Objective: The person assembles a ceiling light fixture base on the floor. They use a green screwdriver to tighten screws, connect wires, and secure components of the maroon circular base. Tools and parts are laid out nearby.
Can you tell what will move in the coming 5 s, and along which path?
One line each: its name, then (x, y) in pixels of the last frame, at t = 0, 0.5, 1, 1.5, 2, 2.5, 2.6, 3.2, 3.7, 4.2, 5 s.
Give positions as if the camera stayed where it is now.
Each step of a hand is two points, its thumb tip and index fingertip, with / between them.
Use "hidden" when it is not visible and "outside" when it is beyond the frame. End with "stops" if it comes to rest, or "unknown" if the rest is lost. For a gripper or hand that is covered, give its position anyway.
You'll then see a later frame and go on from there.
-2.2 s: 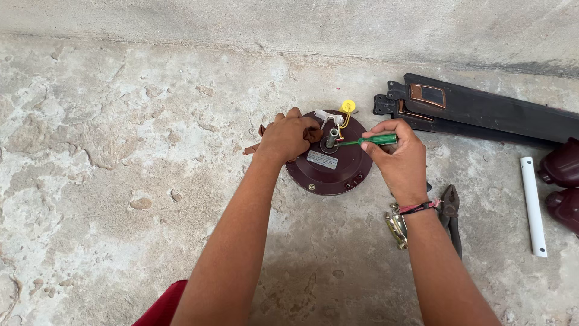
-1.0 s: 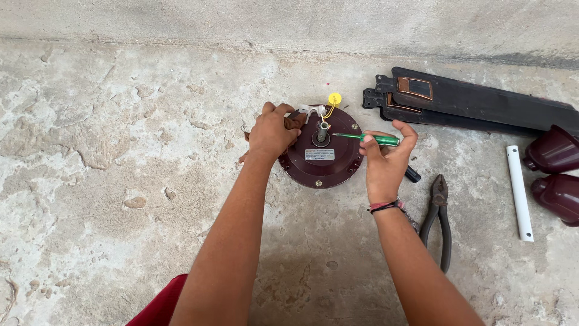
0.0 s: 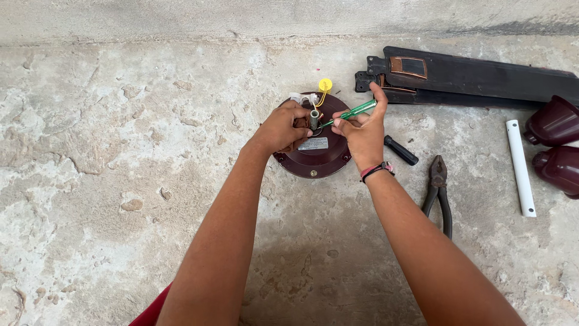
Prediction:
green screwdriver: (351, 113) (329, 116) (359, 118) (360, 115) (353, 121) (332, 132) (331, 122) (329, 123) (332, 145) (376, 151) (404, 147)
brown cloth rag: (297, 136) (301, 127) (297, 136) (297, 136) (297, 136) (296, 137) (298, 135) (298, 134) (300, 135) (297, 137) (338, 116)
left hand: (311, 135)/(313, 118) (310, 135)/(314, 117) (311, 133)/(312, 116) (313, 125)/(309, 110) (313, 125)/(308, 111) (312, 126)/(306, 120) (313, 126)/(307, 120) (313, 123)/(309, 119) (313, 128)/(310, 116) (312, 125)/(312, 114) (313, 101)/(321, 96)
right hand: (340, 121)/(372, 86) (325, 124)/(329, 105) (350, 115)/(371, 109) (353, 111)/(370, 108) (343, 117)/(353, 115) (331, 123)/(326, 127) (326, 127)/(326, 117) (324, 132)/(327, 119) (328, 141)/(324, 137) (370, 154)/(369, 146) (340, 111)/(334, 96)

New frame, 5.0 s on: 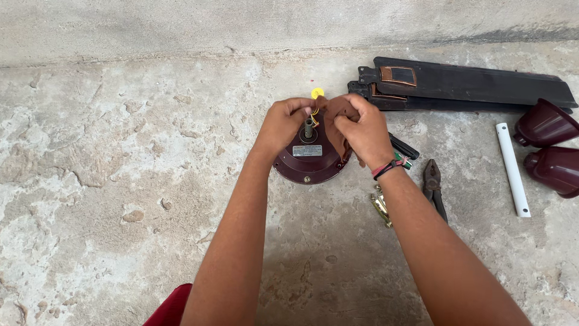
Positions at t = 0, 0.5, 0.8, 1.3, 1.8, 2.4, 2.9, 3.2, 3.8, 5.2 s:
brown cloth rag: (337, 122) (323, 138) (335, 127) (349, 108) (347, 108) (336, 121) (332, 135) (318, 128) (325, 135) (361, 118)
left hand: (311, 109)/(319, 103) (312, 123)/(315, 114) (311, 110)/(313, 106) (344, 120)/(348, 95) (339, 98)/(337, 104) (327, 109)/(326, 108) (310, 120)/(315, 114) (311, 128)/(317, 120) (310, 128)/(315, 120) (290, 118)/(305, 109)
right hand: (337, 118)/(332, 103) (321, 132)/(326, 123) (327, 121)/(337, 109) (355, 94)/(367, 85) (344, 109)/(342, 90) (328, 128)/(330, 98) (331, 120)/(329, 111) (317, 122)/(313, 115) (313, 116)/(316, 116) (345, 104)/(344, 109)

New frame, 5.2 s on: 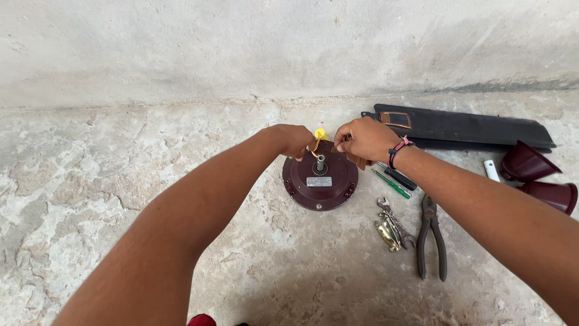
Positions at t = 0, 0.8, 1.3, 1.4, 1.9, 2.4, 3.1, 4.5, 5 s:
brown cloth rag: (356, 158) (343, 173) (335, 177) (335, 175) (333, 174) (339, 188) (323, 172) (320, 174) (324, 188)
left hand: (297, 160)/(310, 152) (327, 161)/(318, 162) (323, 171)/(312, 171) (322, 173)/(312, 170) (317, 177)/(313, 163) (318, 169)/(313, 163) (303, 189)/(314, 162) (293, 194)/(316, 163) (312, 185)/(315, 160)
right hand: (342, 147)/(342, 151) (331, 161)/(331, 161) (323, 160)/(322, 159) (322, 159)/(321, 158) (320, 159)/(319, 158) (328, 174)/(326, 171) (327, 184)/(319, 178) (323, 189)/(317, 182) (333, 192)/(323, 186)

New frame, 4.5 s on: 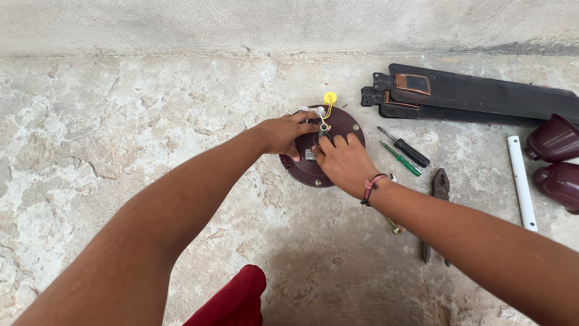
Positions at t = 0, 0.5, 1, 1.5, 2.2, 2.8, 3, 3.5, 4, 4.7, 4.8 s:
brown cloth rag: (326, 142) (328, 158) (338, 129) (344, 152) (345, 114) (375, 133) (351, 125) (333, 106) (355, 155) (332, 116) (330, 110)
left hand: (293, 163)/(321, 129) (314, 154)/(319, 125) (314, 152)/(323, 124) (313, 151)/(324, 126) (314, 151)/(325, 126) (312, 152)/(319, 130) (300, 126)/(298, 113) (310, 132)/(306, 113) (302, 137)/(298, 119) (297, 118)/(293, 123) (296, 120)/(292, 125)
right hand: (328, 160)/(321, 151) (339, 163)/(327, 156) (347, 143)/(330, 126) (358, 168)/(331, 147) (357, 121)/(346, 106) (386, 134)/(364, 134) (359, 125)/(348, 126) (338, 116)/(329, 116) (372, 166)/(352, 153) (331, 113)/(328, 109) (335, 117)/(331, 112)

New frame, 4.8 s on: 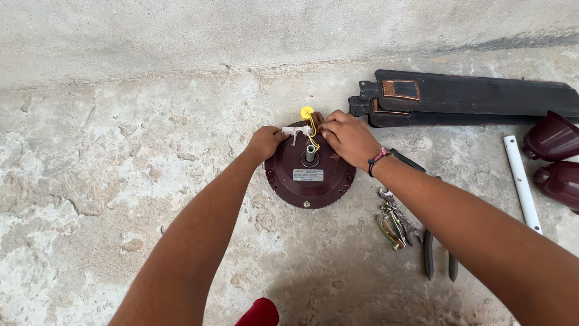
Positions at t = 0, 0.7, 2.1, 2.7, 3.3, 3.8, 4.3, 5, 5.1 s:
maroon round fan motor base: (309, 165) (312, 165) (317, 174) (315, 180) (315, 173) (312, 176) (318, 175) stops
brown cloth rag: (322, 125) (324, 128) (356, 166) (343, 151) (324, 185) (309, 141) (308, 134) (333, 170) (323, 143)
left hand: (287, 133)/(283, 139) (292, 129)/(283, 132) (295, 155)/(311, 140) (309, 181)/(318, 138) (305, 190)/(317, 134) (306, 193)/(315, 144) (316, 192)/(307, 138) (313, 191)/(309, 134) (312, 191)/(309, 134)
right hand: (328, 133)/(324, 127) (332, 132)/(321, 125) (367, 173)/(355, 168) (349, 158)/(341, 143) (341, 201)/(325, 180) (319, 149)/(307, 134) (312, 132)/(304, 122) (347, 171)/(330, 155) (332, 146)/(316, 134)

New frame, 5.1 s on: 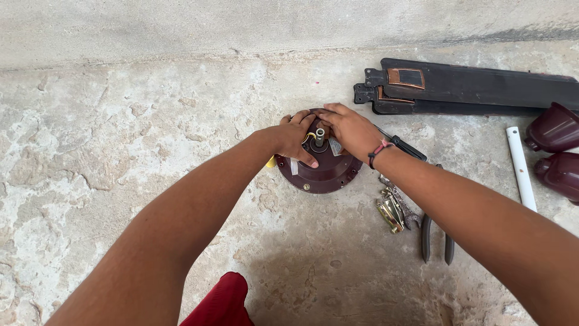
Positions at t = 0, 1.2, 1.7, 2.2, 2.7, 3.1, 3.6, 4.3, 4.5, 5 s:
brown cloth rag: (326, 121) (300, 112) (338, 156) (382, 119) (355, 126) (324, 109) (325, 126) (309, 98) (284, 117) (345, 126)
left hand: (314, 169)/(313, 115) (313, 165)/(302, 119) (318, 149)/(302, 116) (386, 119)/(376, 83) (352, 101)/(353, 106) (291, 124)/(292, 114) (289, 131)/(292, 125) (288, 127)/(287, 122) (287, 127)/(286, 120) (289, 127)/(287, 127)
right hand: (334, 124)/(319, 113) (310, 122)/(303, 114) (362, 187)/(342, 163) (387, 100)/(376, 102) (349, 126)/(327, 92) (319, 95)/(312, 94) (315, 118)/(312, 120) (302, 78)/(297, 79) (290, 126)/(287, 117) (343, 129)/(340, 120)

